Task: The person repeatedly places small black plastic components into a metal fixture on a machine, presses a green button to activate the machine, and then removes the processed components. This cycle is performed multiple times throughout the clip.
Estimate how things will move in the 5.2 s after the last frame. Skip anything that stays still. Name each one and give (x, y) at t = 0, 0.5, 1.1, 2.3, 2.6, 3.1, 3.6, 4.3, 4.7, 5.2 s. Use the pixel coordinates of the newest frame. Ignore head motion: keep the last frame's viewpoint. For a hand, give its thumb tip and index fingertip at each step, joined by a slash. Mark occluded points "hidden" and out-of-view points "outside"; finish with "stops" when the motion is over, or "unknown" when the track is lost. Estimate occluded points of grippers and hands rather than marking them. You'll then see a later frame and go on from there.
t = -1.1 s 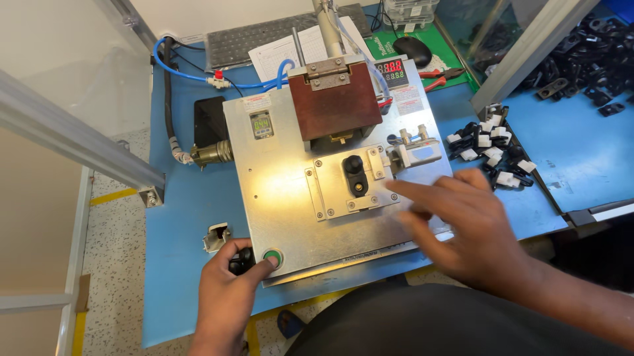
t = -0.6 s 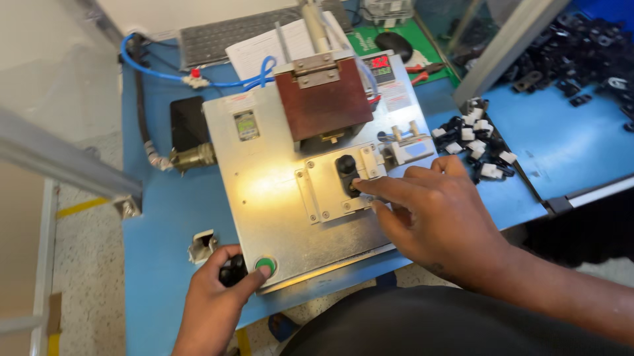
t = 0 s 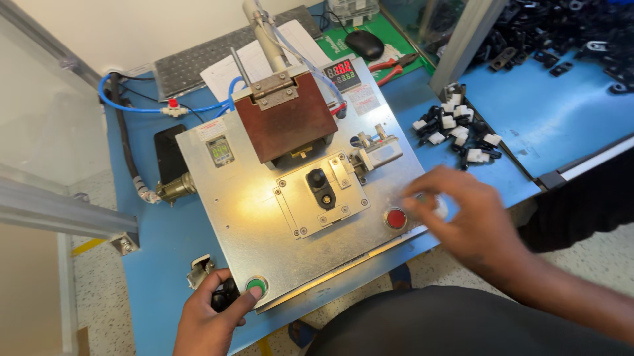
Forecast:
black plastic component with brass insert: (321, 189) (321, 189) (318, 194) (304, 201) (320, 196) (320, 196) (320, 196) (319, 197) hidden hidden
handful of black plastic components: (224, 296) (224, 299) (202, 314) (208, 317) (208, 311) (223, 302) (195, 326) (292, 181) (172, 320) (203, 317)
black plastic component with brass insert: hidden hidden hidden hidden hidden hidden hidden (421, 130) (323, 190) (324, 194)
left hand: (258, 285)/(245, 279) (258, 292)/(246, 281) (218, 299)/(206, 288) (239, 310)/(236, 294) (242, 301)/(237, 296) (258, 293)/(251, 287) (222, 299)/(219, 301) (311, 178)/(296, 174) (188, 304)/(182, 297) (238, 310)/(230, 303)
right hand: (398, 210)/(401, 194) (427, 209)/(434, 207) (317, 219)/(304, 197) (297, 202)/(286, 194) (408, 207)/(417, 194) (418, 212)/(425, 204) (449, 164)/(442, 152) (430, 138)/(420, 121) (295, 215)/(283, 196) (360, 220)/(358, 174)

